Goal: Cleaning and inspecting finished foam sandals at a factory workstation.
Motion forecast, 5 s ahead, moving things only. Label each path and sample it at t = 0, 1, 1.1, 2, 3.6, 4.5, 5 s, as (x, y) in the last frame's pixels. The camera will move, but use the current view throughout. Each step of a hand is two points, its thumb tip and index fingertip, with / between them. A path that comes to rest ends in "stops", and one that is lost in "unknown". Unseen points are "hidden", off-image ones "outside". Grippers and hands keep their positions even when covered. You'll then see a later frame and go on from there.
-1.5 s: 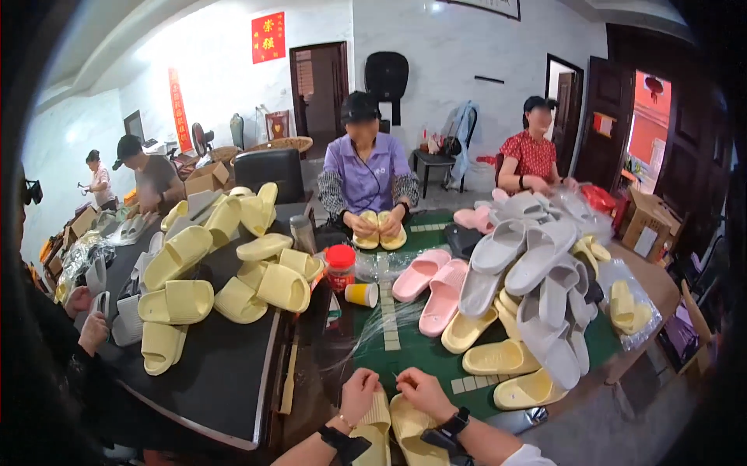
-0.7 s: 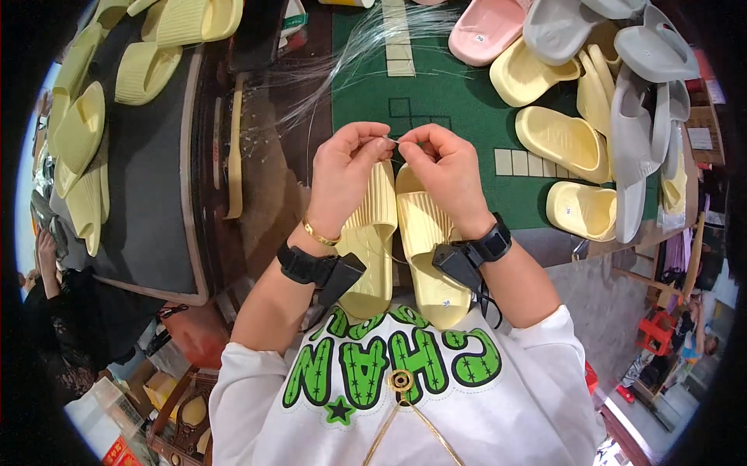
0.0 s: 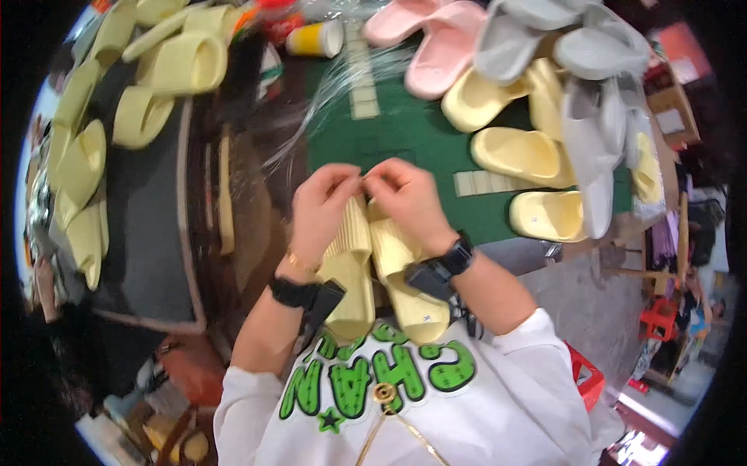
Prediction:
pair of yellow foam sandals: (383, 270) (383, 270) (383, 270) (383, 270) (612, 1) (646, 94) (646, 94)
pair of gray foam sandals: hidden hidden hidden hidden hidden (62, 227) (96, 209)
left hand: (350, 183)/(353, 176) (324, 172)/(326, 169) (325, 169)/(326, 171) (337, 208)/(327, 177) (283, 225)/(270, 205) (99, 215)/(79, 204) (99, 241)/(78, 241)
right hand: (369, 180)/(367, 180) (346, 172)/(349, 174) (347, 177)/(349, 180) (486, 118)/(478, 118) (640, 15)/(641, 17) (421, 196)/(434, 196) (422, 197)/(434, 198)

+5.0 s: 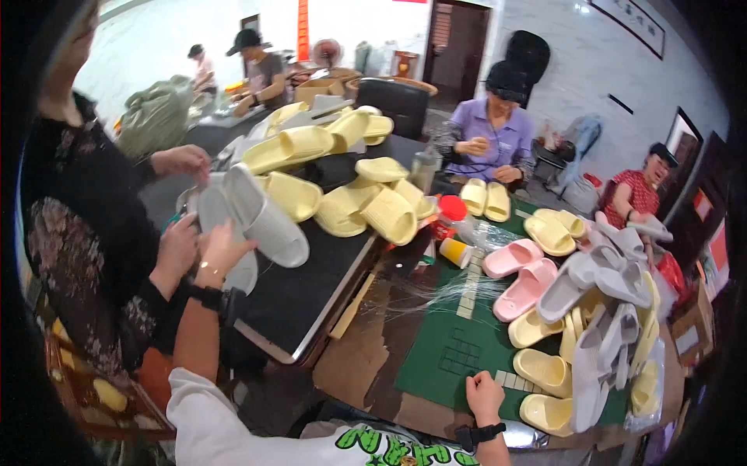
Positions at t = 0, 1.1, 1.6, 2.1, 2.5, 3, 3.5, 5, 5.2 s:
pair of gray foam sandals: (247, 224) (448, 371) (430, 378) (443, 382) (457, 364) (440, 370) (438, 378) (453, 370) (453, 370)
left hand: (245, 247)/(226, 225) (420, 362)/(421, 360) (395, 377)/(403, 368) (382, 371)/(405, 370) (410, 373)/(412, 366) (399, 377)/(394, 343) (396, 384)/(393, 351) unknown
right hand: (467, 379)/(474, 382) (451, 403)/(471, 377) (446, 403)/(443, 387) (458, 408)/(457, 397) (467, 397)/(478, 381) (476, 393)/(486, 378) (471, 399)/(481, 390) outside/(523, 438) (475, 433)/(448, 399)

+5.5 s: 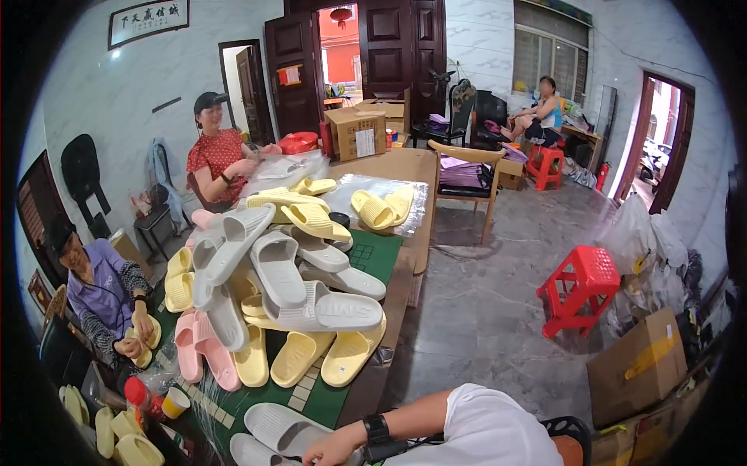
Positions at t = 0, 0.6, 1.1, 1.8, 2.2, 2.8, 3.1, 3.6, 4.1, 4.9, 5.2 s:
thin clear plastic tie: hidden hidden outside (285, 461) (254, 435) (265, 441) (255, 439) (249, 438) (248, 426) (260, 433) (261, 433)
left hand: outside outside outside outside (238, 464)/outside outside (254, 459)/(255, 461) (238, 453)/(241, 452) (243, 440)/(244, 438) (262, 439)/(262, 438) (263, 439)/(263, 438)
right hand: outside (307, 464)/(307, 459) outside/(374, 462) (308, 441)/(299, 437) (280, 403)/(277, 401) (276, 407)/(280, 405) (262, 421)/(261, 417) (263, 427)/(263, 424) (262, 419)/(259, 417) (265, 429)/(264, 428) (265, 428)/(262, 429)

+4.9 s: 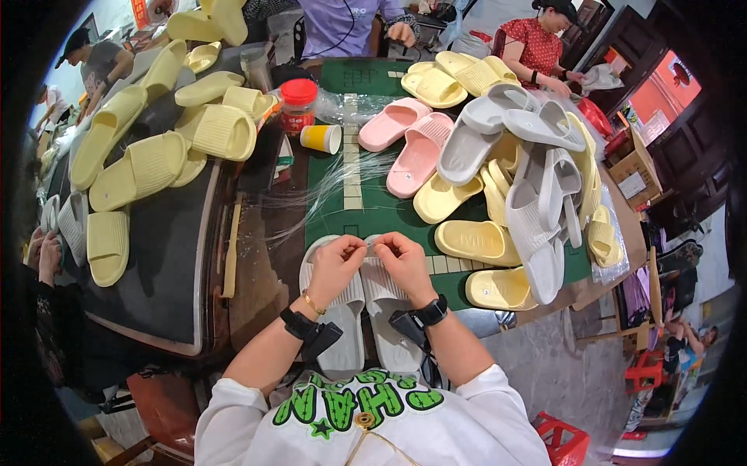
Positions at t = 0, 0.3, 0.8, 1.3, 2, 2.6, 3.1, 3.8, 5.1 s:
pair of gray foam sandals: (364, 309) (364, 309) (364, 309) (364, 309) (364, 309) (378, 301) (373, 289) (550, 133) (563, 139)
pair of yellow foam sandals: (138, 172) (138, 172) (138, 172) (138, 172) (138, 172) (138, 172) (138, 172) (138, 172) (137, 123)
left hand: (362, 249)/(362, 247) (364, 250)/(363, 248) (366, 249)/(365, 246) (360, 253)/(358, 251) (293, 236)/(291, 226) (312, 235)/(319, 229) (288, 227)/(283, 213) (287, 242)/(286, 221) (107, 135)/(98, 119)
right hand: (379, 247)/(376, 244) (379, 247)/(373, 243) (377, 247)/(373, 242) (369, 250)/(368, 248) (616, 270)/(611, 270) (374, 320)/(395, 298) (364, 295)/(379, 282) (564, 152)/(578, 143) (518, 254)/(523, 242)

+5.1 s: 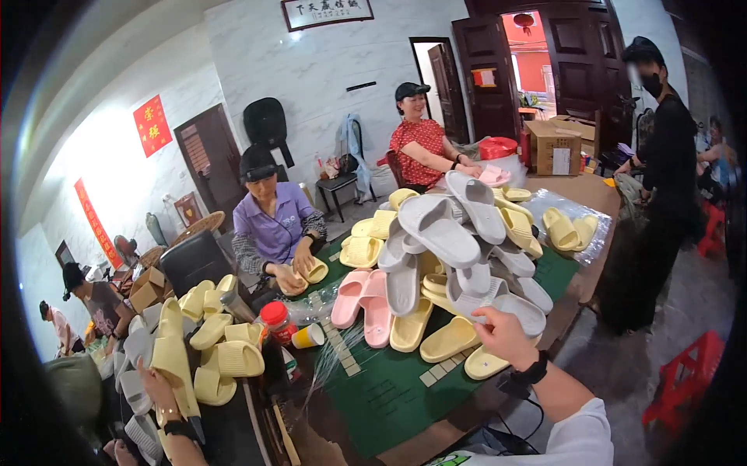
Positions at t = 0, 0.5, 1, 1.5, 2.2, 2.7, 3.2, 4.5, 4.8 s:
pair of yellow foam sandals: (173, 361) (357, 408) (391, 404) (392, 406) (395, 407) (394, 415) stops
thin clear plastic tie: hidden hidden hidden hidden hidden hidden (380, 421) (391, 420) (379, 403)
left hand: (151, 370)/(138, 358) (334, 408)/(322, 392) (359, 418)/(339, 400) (356, 423)/(345, 411) (358, 421)/(345, 411) (398, 433)/(397, 424) (354, 422)/(366, 420) (375, 432)/(382, 444) (342, 418)/(343, 425)
right hand: (478, 326)/(476, 315) (401, 422)/(397, 390) (429, 400)/(440, 377) (426, 402)/(429, 389) (426, 405)/(426, 393) (369, 412)/(370, 414) (401, 428)/(395, 420) (419, 419)/(415, 414) (422, 387)/(417, 382)

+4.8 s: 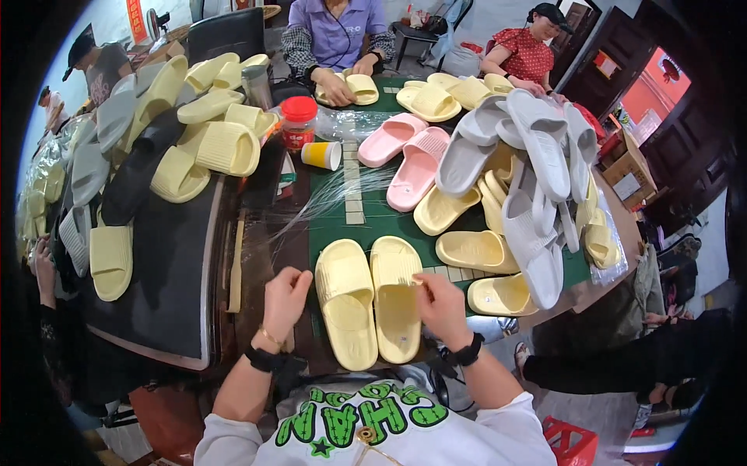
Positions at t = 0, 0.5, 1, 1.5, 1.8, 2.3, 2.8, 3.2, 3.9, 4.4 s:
thin clear plastic tie: (362, 276) (358, 242) (358, 235) (367, 237) (365, 238) (363, 242) (361, 247) (364, 248) hidden hidden
left hand: (309, 273)/(304, 280) (321, 254)/(309, 256) (336, 242)/(332, 241) (355, 244)/(354, 245) (354, 241)/(356, 243) (356, 244)/(357, 244) (355, 247)/(357, 249) (354, 249)/(355, 249) (160, 220)/(140, 201) (76, 245)/(65, 237)
right hand: (419, 284)/(417, 276) (401, 243)/(404, 241) (381, 231)/(387, 233) (375, 238)/(377, 236) (373, 241)/(375, 238) (371, 246)/(373, 244) (366, 249)/(368, 247) (367, 249)/(368, 247) (506, 215)/(505, 217) (364, 305)/(385, 298)

